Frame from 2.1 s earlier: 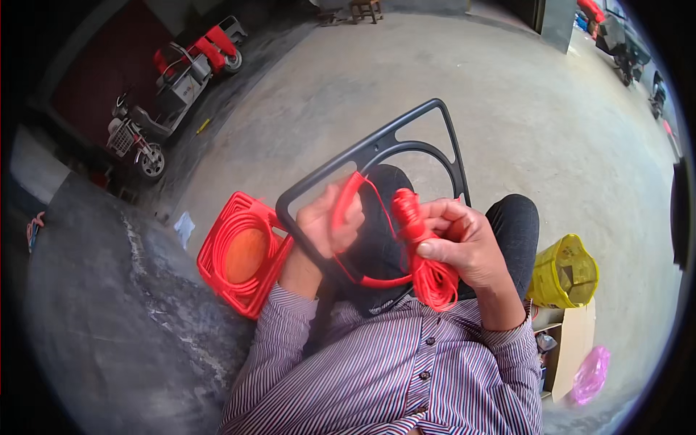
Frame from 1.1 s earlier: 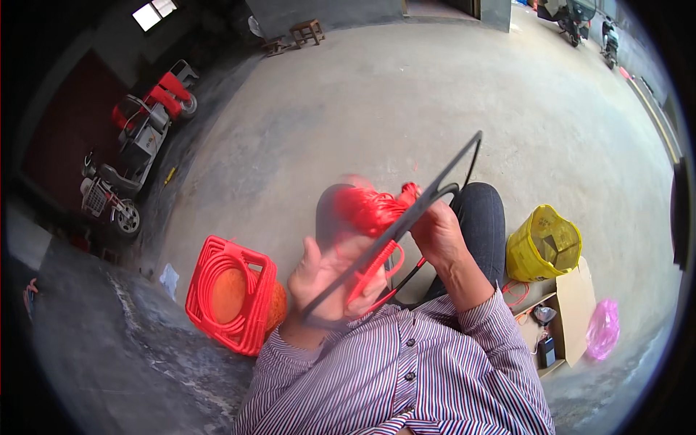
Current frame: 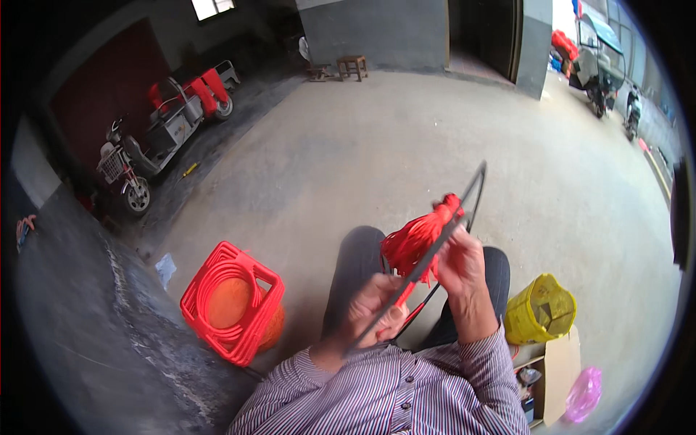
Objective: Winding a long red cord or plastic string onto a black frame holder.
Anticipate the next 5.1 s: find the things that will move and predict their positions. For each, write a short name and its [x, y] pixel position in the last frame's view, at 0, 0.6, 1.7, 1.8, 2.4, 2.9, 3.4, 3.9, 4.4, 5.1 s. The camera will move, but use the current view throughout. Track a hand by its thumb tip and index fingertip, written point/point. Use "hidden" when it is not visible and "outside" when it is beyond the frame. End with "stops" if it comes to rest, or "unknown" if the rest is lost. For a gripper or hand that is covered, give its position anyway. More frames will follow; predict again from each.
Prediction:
black plastic frame with inner ring: [419, 272] [425, 286] [439, 293] [432, 289] [391, 276] [382, 280] [395, 285] [401, 287] [389, 287] [399, 286]
bundle of red cord: [420, 237] [431, 248] [479, 248] [494, 245] [410, 326] [472, 297] [360, 264] [402, 254] [491, 294] [404, 280]
left hand: [399, 314]/[405, 277] [397, 326]/[409, 298] [418, 323]/[430, 302] [417, 320]/[426, 296] [371, 256]/[394, 249] [349, 267]/[355, 268] [359, 287]/[363, 271] [365, 290]/[370, 278] [350, 287]/[351, 283] [363, 286]/[365, 287]
right hand: [453, 225]/[442, 205] [478, 239]/[455, 227] [506, 273]/[491, 268] [509, 274]/[502, 263] [414, 293]/[395, 297] [488, 266]/[475, 265] [395, 260]/[381, 248] [407, 261]/[411, 240] [528, 266]/[494, 263] [400, 276]/[404, 278]

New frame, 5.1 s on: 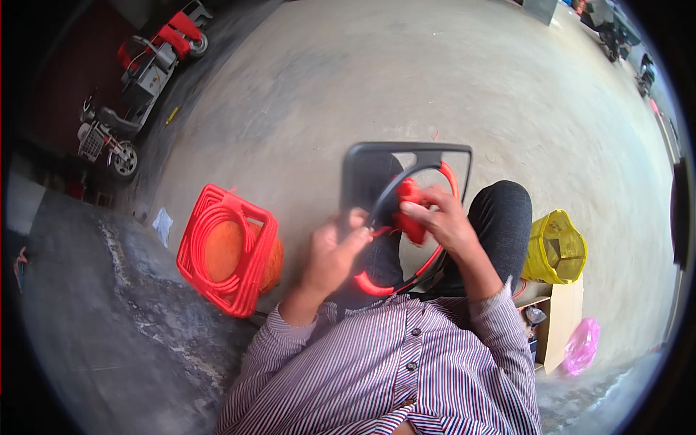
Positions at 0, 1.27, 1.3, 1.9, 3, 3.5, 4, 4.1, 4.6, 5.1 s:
black plastic frame with inner ring: [405, 223] [394, 222] [395, 221] [417, 227] [421, 229] [421, 229] [387, 220] [400, 223] [412, 227] [395, 220]
bundle of red cord: [410, 212] [471, 251] [463, 245] [384, 207] [393, 203] [408, 206] [453, 272] [443, 251] [378, 203] [498, 231]
left hand: [362, 225]/[364, 225] [341, 219]/[344, 225] [345, 220]/[347, 226] [383, 234]/[386, 223] [382, 232]/[383, 235] [389, 232]/[392, 219] [342, 219]/[346, 221] [355, 219]/[357, 226] [374, 234]/[374, 217] [354, 227]/[357, 224]
right hand: [405, 208]/[410, 209] [471, 244]/[465, 240] [462, 233]/[457, 232] [412, 218]/[422, 183] [401, 211]/[400, 205] [407, 228]/[415, 195] [456, 254]/[445, 248] [443, 226]/[439, 230] [422, 217]/[420, 196] [533, 207]/[499, 208]

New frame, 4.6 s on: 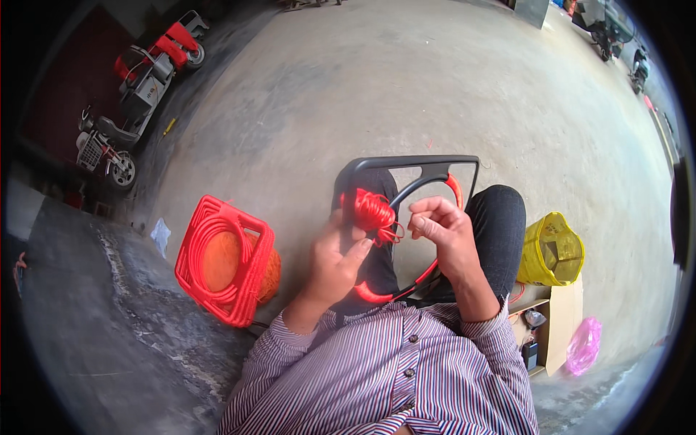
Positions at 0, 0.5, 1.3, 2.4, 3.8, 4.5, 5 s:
black plastic frame with inner ring: [405, 234] [388, 228] [405, 234] [408, 234] [402, 233] [392, 230] [408, 234]
bundle of red cord: [370, 211] [489, 234] [372, 209] [374, 205] [372, 207] [418, 279] [379, 207]
left hand: [366, 242]/[367, 225] [347, 236]/[351, 232] [372, 240]/[373, 234] [370, 240]/[369, 239] [367, 238]/[367, 233] [348, 220]/[352, 226] [372, 234]/[369, 237]
right hand: [414, 223]/[411, 203] [523, 208]/[489, 211] [413, 218]/[410, 197] [398, 218]/[388, 205] [409, 217]/[401, 196] [433, 279]/[424, 252] [386, 218]/[379, 209]

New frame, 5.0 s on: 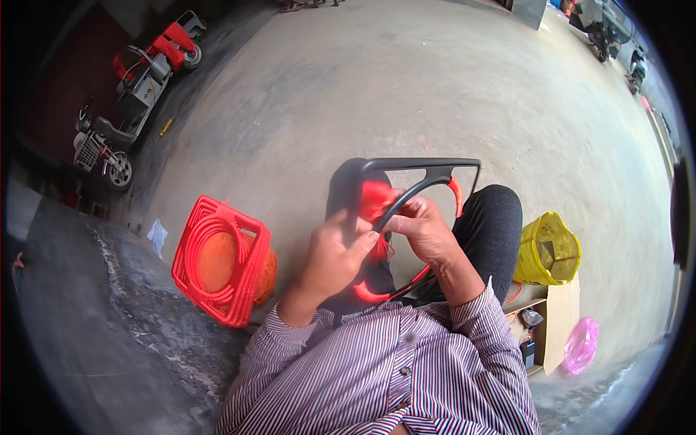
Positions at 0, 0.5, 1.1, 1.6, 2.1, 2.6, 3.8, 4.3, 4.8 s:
black plastic frame with inner ring: [405, 234] [402, 232] [376, 226] [401, 234] [364, 227] [399, 231] [396, 231] [407, 233] [379, 226]
bundle of red cord: [376, 207] [410, 196] [427, 240] [366, 208] [477, 299] [368, 208] [383, 206] [395, 204] [418, 263]
left hand: [369, 233]/[366, 236] [368, 228]/[356, 199] [336, 222]/[339, 228] [372, 233]/[371, 207] [322, 221]/[325, 222] [358, 230]/[357, 232] [359, 229]/[358, 231] [375, 231]/[367, 188] [335, 217]/[340, 222]
right hand: [383, 217]/[376, 208] [444, 207]/[450, 172] [425, 220]/[422, 224] [388, 225]/[389, 194] [494, 278]/[458, 264] [384, 209]/[376, 199] [391, 206]/[389, 203] [394, 222]/[398, 193] [417, 238]/[408, 233]

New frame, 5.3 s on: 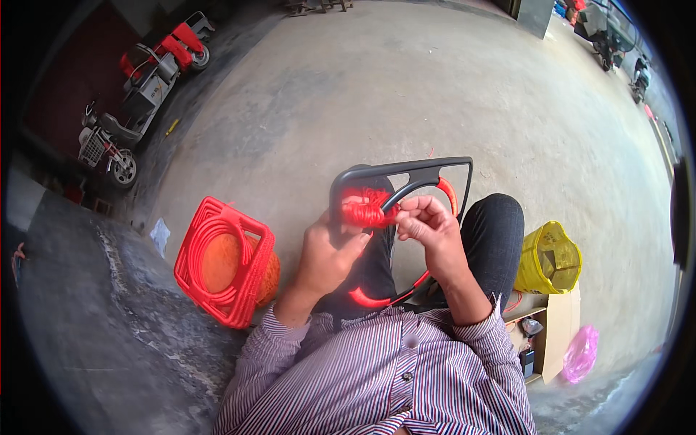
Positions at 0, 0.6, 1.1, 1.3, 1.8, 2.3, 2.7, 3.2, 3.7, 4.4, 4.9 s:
black plastic frame with inner ring: [398, 236] [382, 233] [404, 239] [397, 234] [381, 234] [391, 237] [364, 228] [373, 233] [388, 237] [354, 231] [363, 234]
bundle of red cord: [368, 210] [408, 296] [382, 210] [362, 205] [439, 274] [402, 215] [451, 258] [414, 235] [357, 212] [442, 315] [420, 256]
left hand: [365, 236]/[365, 219] [342, 215]/[347, 220] [369, 235]/[371, 235] [357, 236]/[359, 228] [344, 226]/[345, 223] [352, 221]/[354, 228] [305, 216]/[314, 226] [321, 227]/[327, 233] [357, 229]/[354, 206] [300, 220]/[308, 224] [291, 222]/[325, 235]
right hand: [404, 221]/[399, 207] [414, 284]/[402, 259] [391, 208]/[382, 203] [408, 221]/[408, 202] [461, 253]/[437, 234] [400, 208]/[401, 209] [464, 227]/[449, 233] [408, 221]/[412, 226] [377, 229]/[388, 192] [455, 292]/[435, 294] [409, 239]/[422, 237]

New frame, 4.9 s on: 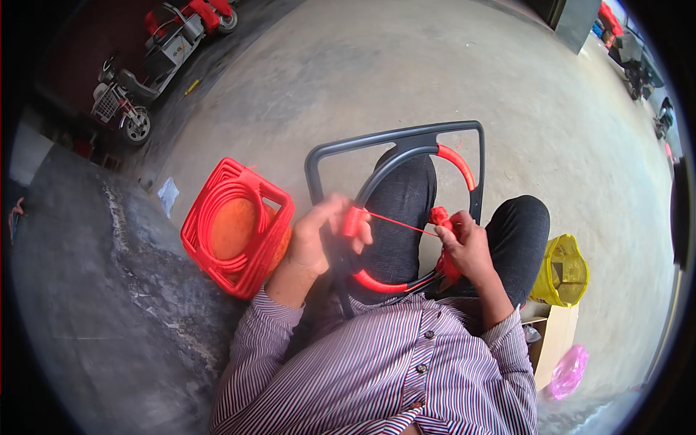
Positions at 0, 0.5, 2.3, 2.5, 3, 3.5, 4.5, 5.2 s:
black plastic frame with inner ring: [402, 215] [432, 217] [405, 207] [447, 224] [436, 216] [395, 205] [439, 212] [409, 206]
bundle of red cord: [446, 246] [415, 214] [432, 227] [392, 209] [408, 214] [471, 250] [423, 219] [507, 217]
left hand: [329, 192]/[361, 212] [384, 225]/[403, 208] [354, 212]/[377, 208] [367, 206]/[423, 238] [379, 207]/[412, 213] [332, 203]/[359, 218] [394, 224]/[413, 219] [363, 203]/[394, 214]
right hand: [438, 228]/[450, 227] [420, 208]/[425, 205] [434, 225]/[443, 213] [430, 226]/[420, 197] [436, 239]/[445, 199] [474, 225]/[471, 213] [438, 250]/[444, 208] [534, 192]/[513, 183]

